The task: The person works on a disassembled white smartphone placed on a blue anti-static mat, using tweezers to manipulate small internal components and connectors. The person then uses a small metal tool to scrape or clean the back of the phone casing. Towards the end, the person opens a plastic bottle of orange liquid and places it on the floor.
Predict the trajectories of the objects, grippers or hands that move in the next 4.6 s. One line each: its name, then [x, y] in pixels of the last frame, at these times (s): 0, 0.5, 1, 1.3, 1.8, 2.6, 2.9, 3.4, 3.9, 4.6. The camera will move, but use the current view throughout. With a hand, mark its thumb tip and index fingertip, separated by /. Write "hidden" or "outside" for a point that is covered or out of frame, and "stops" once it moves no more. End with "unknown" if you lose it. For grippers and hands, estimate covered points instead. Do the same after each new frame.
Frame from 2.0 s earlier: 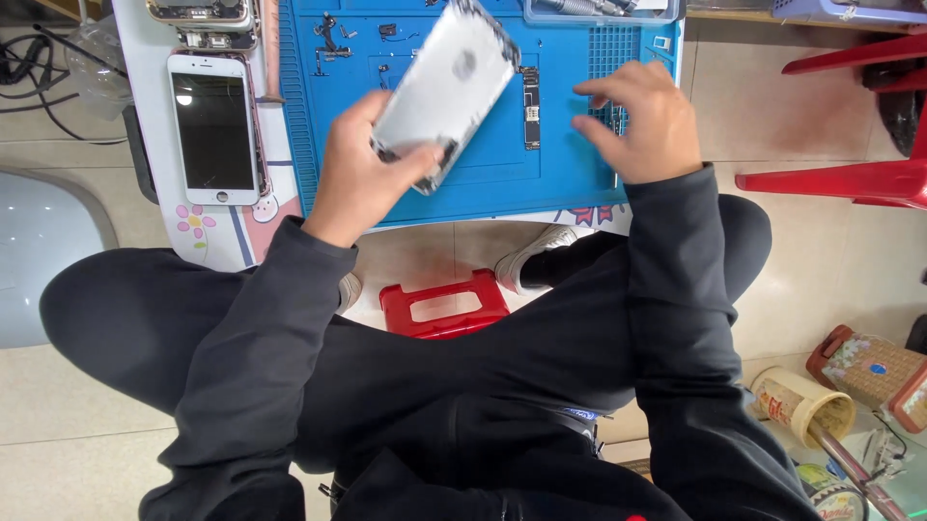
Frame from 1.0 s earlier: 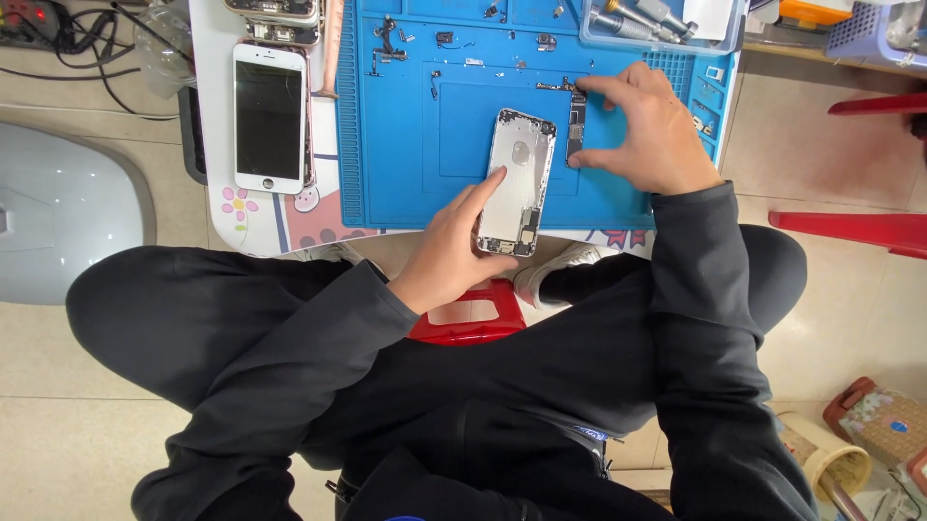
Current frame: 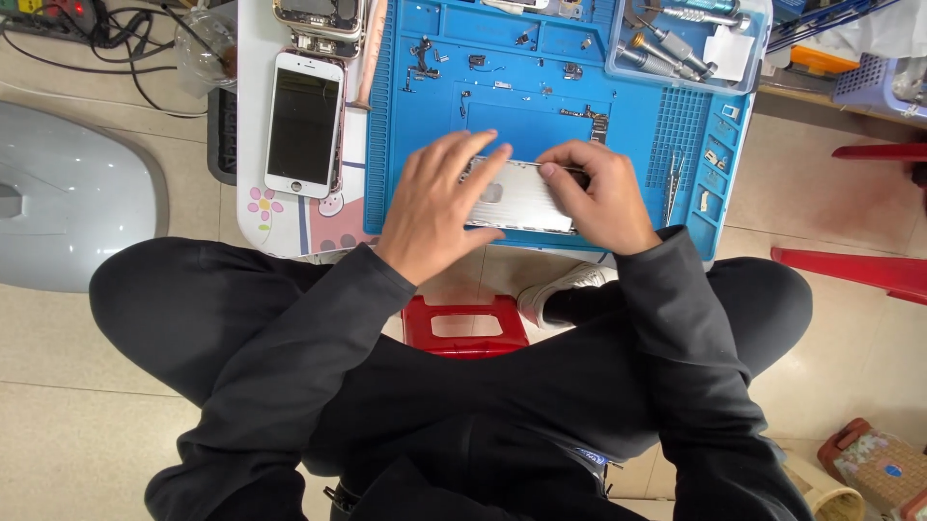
silver phone back casing: [517, 195] [520, 179] [520, 170] stops
curved metal tweezers: [672, 188] [669, 195] [667, 200] [681, 182] [631, 155] [570, 113] [569, 114] [587, 129] [585, 132] [595, 140]
left hand: [494, 233]/[512, 154] [493, 211]/[495, 154] [497, 200]/[497, 153] [500, 202]/[498, 155] [507, 203]/[511, 156] [506, 205]/[510, 157] [506, 203]/[510, 157] [505, 151]/[506, 115] [518, 150]/[522, 132] [512, 128]/[517, 114]
right hand: [549, 168]/[535, 166] [637, 132]/[636, 131] [675, 177]/[685, 181] [688, 161]/[698, 159] [615, 138]/[621, 114] [546, 109]/[546, 103] [547, 110]/[545, 106] [548, 130]/[544, 128] [551, 139]/[546, 136] [562, 146]/[567, 140]

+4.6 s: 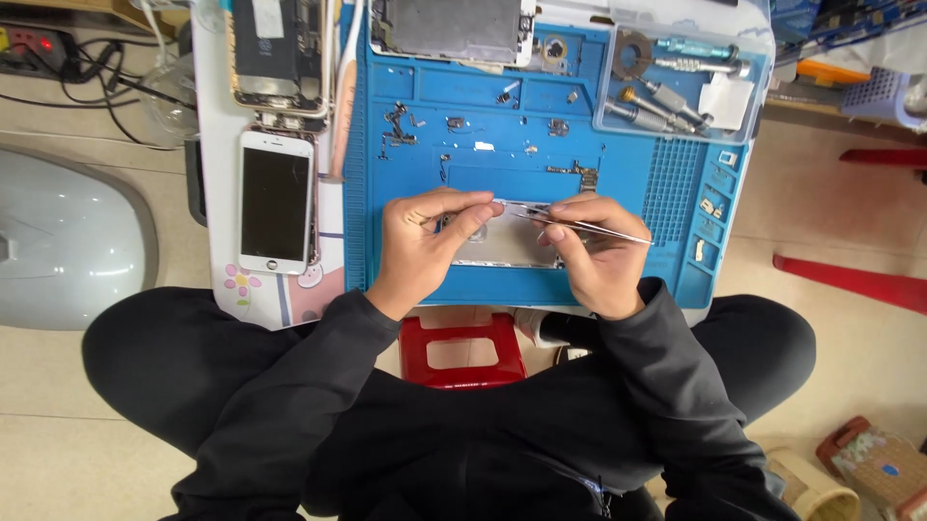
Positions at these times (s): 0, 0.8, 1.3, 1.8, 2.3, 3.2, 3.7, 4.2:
curved metal tweezers: [579, 224] [581, 267] [585, 260] [558, 221] stops
left hand: [492, 211]/[497, 196] [499, 226]/[516, 217] [499, 234]/[511, 212] [488, 231]/[486, 214] stops
right hand: [546, 222]/[552, 212] [540, 247]/[535, 251] [549, 243]/[543, 245] [537, 215]/[528, 213] stops

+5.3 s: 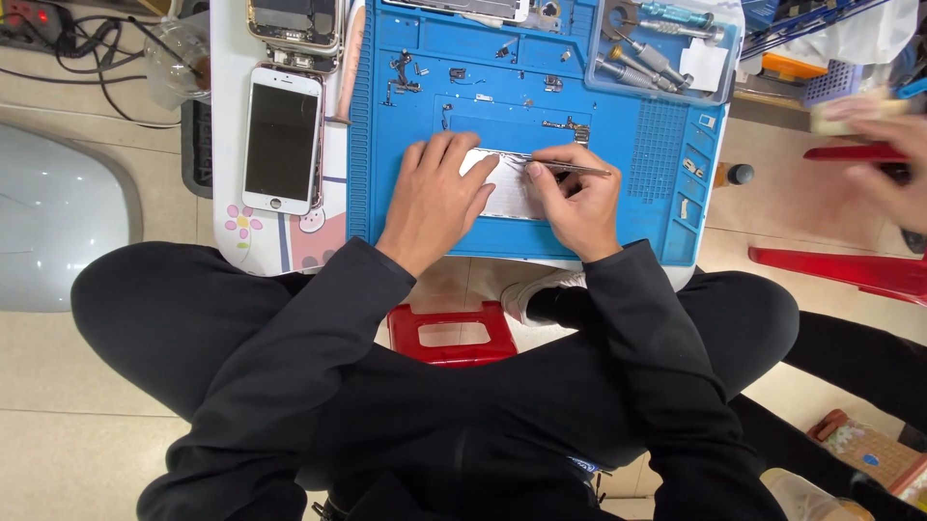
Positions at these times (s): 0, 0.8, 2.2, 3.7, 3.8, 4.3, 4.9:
curved metal tweezers: [556, 165] [556, 131] [588, 167] [575, 225] [576, 226] [566, 185] [549, 173]
left hand: [490, 181]/[493, 161] [492, 183]/[492, 164] [502, 157]/[506, 162] [511, 171]/[520, 173] [510, 171]/[520, 173] [504, 176]/[499, 156] [494, 178]/[486, 168]
right hand: [536, 161]/[534, 155] [536, 121]/[533, 119] [558, 166]/[554, 157] [543, 199]/[535, 208] [544, 199]/[535, 207] [538, 176]/[537, 171] [527, 167]/[524, 163]

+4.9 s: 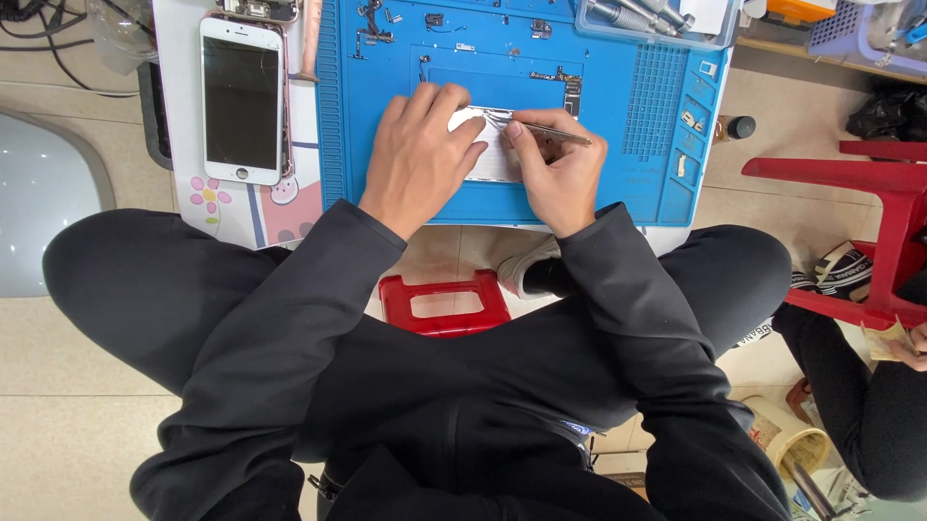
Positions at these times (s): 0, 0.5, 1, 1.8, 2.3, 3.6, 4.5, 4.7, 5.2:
curved metal tweezers: [540, 130] [537, 130] [542, 131] [540, 130] [646, 133] stops
gray precision screwdriver: [656, 9] [656, 9] [656, 9] [656, 9] hidden [672, 1] [540, 75] [536, 78] [521, 85]
left hand: [482, 137]/[472, 127] [482, 138]/[479, 117] [481, 140]/[476, 117] [482, 139]/[475, 116] [479, 148]/[469, 123] [491, 175]/[478, 116] [491, 179]/[478, 112] stops
right hand: [516, 123]/[513, 119] [513, 123]/[510, 118] [517, 123]/[515, 120] [516, 124]/[513, 121] [634, 116]/[627, 106] [670, 1]/[689, 7] [531, 74]/[531, 70] [520, 79]/[516, 79] [507, 90]/[508, 86]

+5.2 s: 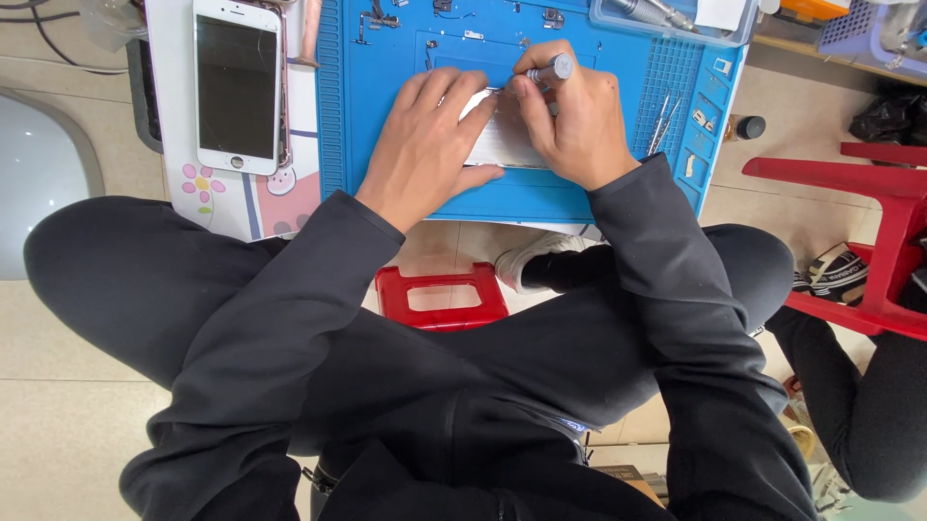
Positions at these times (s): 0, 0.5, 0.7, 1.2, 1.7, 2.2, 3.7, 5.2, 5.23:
gray precision screwdriver: [537, 75] [535, 74] [535, 75] [534, 72] [528, 69] [518, 73] [493, 83] [515, 95] [518, 96]
right hand: [522, 80]/[522, 75] [519, 78]/[522, 75] [518, 78]/[520, 73] [517, 77]/[519, 70] [513, 73]/[515, 68] [499, 62]/[509, 47] [513, 49]/[498, 43] [523, 49]/[507, 44] [526, 50]/[511, 42]

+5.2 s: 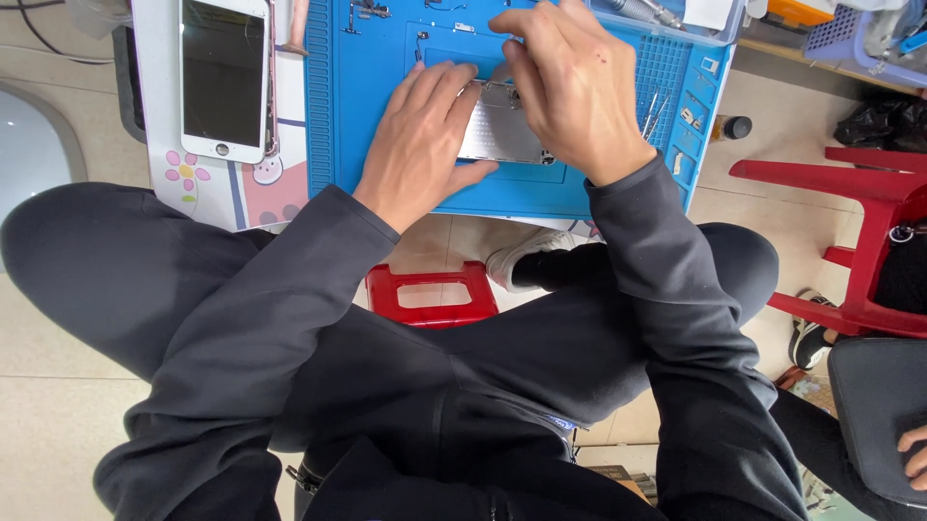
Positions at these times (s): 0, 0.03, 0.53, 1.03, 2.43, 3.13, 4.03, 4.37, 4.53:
gray precision screwdriver: [505, 72] [508, 73] [770, 14] hidden outside stops
plastic bottle of orange drink: [729, 127] [729, 127] [729, 128] [729, 129] [559, 309] [550, 300] stops
left hand: [496, 163]/[476, 87] [496, 164]/[475, 88] [496, 159]/[481, 87] [491, 153]/[483, 100] [545, 315]/[553, 291] [539, 312]/[564, 286] [529, 321]/[564, 296] [528, 316]/[563, 293] [526, 323]/[561, 303]
right hand: [516, 37]/[500, 32] [518, 38]/[504, 30] outside/[731, 16] [737, 20]/outside [619, 308]/[640, 341] [620, 315]/[637, 333] [604, 376]/[588, 333] [604, 348]/[599, 329] [619, 364]/[608, 354]

